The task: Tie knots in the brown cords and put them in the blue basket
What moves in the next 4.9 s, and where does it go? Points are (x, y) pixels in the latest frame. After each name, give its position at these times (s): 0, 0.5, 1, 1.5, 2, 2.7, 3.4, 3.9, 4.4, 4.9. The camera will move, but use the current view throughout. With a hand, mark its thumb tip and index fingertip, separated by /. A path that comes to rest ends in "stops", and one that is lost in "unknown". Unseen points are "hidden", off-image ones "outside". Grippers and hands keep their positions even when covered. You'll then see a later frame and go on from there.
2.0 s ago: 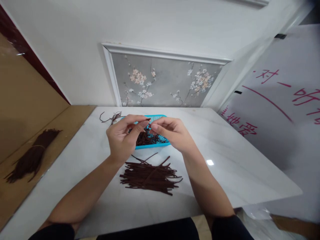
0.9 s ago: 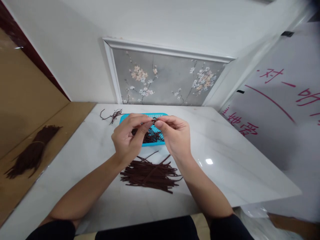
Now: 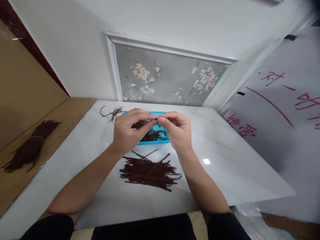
brown cord: (158, 119) (158, 122) (159, 121) (159, 120) (159, 119) (159, 121) (161, 120) (158, 121) (153, 126) (162, 122)
left hand: (158, 123)/(157, 119) (155, 126)/(157, 127) (158, 121)/(157, 126) (159, 121)/(156, 123) (157, 122)/(156, 121) (155, 124)/(158, 122) (158, 123)/(159, 123) (157, 121)/(155, 124) (154, 124)/(153, 126) (158, 125)/(159, 126)
right hand: (158, 119)/(161, 117) (159, 120)/(161, 121) (160, 121)/(163, 119) (160, 120)/(163, 119) (162, 122)/(163, 123) (163, 124)/(165, 123) (165, 123)/(164, 121) (162, 125)/(159, 125) (158, 128)/(157, 131) (164, 126)/(184, 118)

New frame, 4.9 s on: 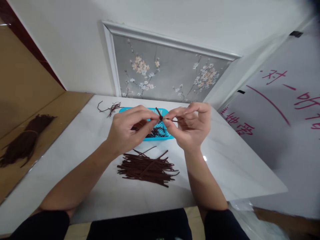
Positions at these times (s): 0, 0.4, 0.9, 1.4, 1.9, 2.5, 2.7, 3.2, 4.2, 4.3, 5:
brown cord: (161, 118) (161, 118) (157, 122) (148, 151) (143, 155) (143, 155) (144, 155) (143, 155) stops
left hand: (157, 121)/(158, 122) (155, 121)/(158, 122) (158, 124)/(154, 126) (144, 152)/(147, 151) (139, 157)/(142, 158) (143, 156)/(143, 156) (142, 156)/(143, 156) (142, 155)/(141, 156) (141, 154)/(141, 156) (141, 154)/(141, 155) (139, 157)/(140, 156)
right hand: (163, 122)/(184, 114) (165, 123)/(182, 117) (161, 125)/(171, 118) (151, 150)/(157, 140) (146, 156)/(149, 141) (147, 155)/(147, 142) (147, 155)/(147, 142) (146, 155)/(146, 144) (144, 154)/(144, 153) (144, 154)/(144, 154) (144, 156)/(143, 157)

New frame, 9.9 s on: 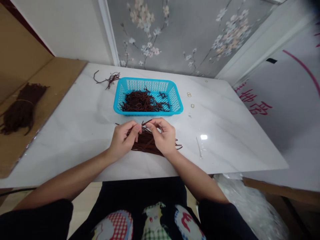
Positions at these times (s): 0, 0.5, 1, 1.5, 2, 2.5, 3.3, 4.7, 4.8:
left hand: (140, 126)/(139, 134) (141, 126)/(142, 133) (141, 130)/(140, 135) (139, 122)/(138, 127) (140, 123)/(141, 124) (140, 124)/(141, 124) (140, 121)/(140, 122) (147, 129)/(146, 127) (146, 130)/(146, 129)
right hand: (148, 124)/(147, 125) (144, 127)/(144, 125) (145, 124)/(146, 127) (145, 128)/(143, 120) (146, 125)/(146, 122) (144, 127)/(144, 130) (143, 130)/(143, 132) (150, 126)/(149, 130) (149, 126)/(149, 131)

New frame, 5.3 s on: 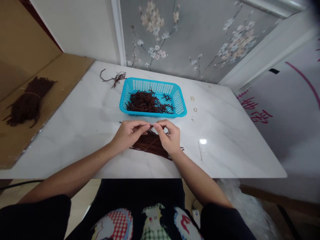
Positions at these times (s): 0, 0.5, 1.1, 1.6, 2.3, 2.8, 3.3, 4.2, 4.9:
brown cord: (151, 125) (152, 126) (141, 112) hidden hidden hidden hidden hidden hidden
brown cord: hidden hidden (144, 126) (149, 128) (149, 126) (168, 120) (151, 124) stops
left hand: (150, 127)/(151, 126) (148, 125)/(149, 128) (138, 110)/(137, 112) (146, 120)/(149, 114) (147, 124)/(147, 124) (144, 125)/(141, 126) (146, 125)/(150, 125) (143, 119)/(143, 121) (149, 125)/(147, 123)
right hand: (155, 124)/(155, 129) (157, 124)/(155, 126) (150, 135)/(149, 130) (153, 127)/(150, 129) (154, 126)/(152, 127) (168, 115)/(166, 115) (156, 125)/(153, 123) (160, 120)/(156, 122) (153, 123)/(154, 123)

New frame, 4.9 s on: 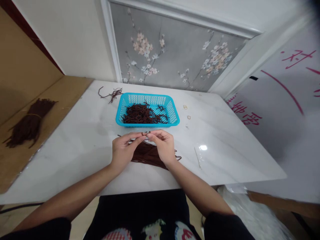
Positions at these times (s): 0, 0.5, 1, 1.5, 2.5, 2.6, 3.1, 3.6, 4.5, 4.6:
brown cord: (146, 133) (145, 131) (146, 132) (146, 135) (147, 135) (147, 135) (148, 141) (146, 139) (148, 138) (148, 138)
left hand: (144, 136)/(143, 135) (143, 135)/(142, 133) (142, 135)/(145, 133) (143, 136)/(145, 134) (144, 138)/(147, 136) (144, 138)/(147, 137) (144, 142)/(148, 143) (146, 137)/(145, 143) (145, 140)/(147, 139) (145, 140)/(147, 138)
right hand: (148, 134)/(149, 134) (148, 134)/(147, 130) (148, 135)/(149, 132) (147, 138)/(148, 133) (150, 135)/(149, 134) (149, 135)/(149, 135) (147, 138)/(148, 139) (146, 141)/(148, 139) (149, 139)/(152, 139) (149, 139)/(151, 138)

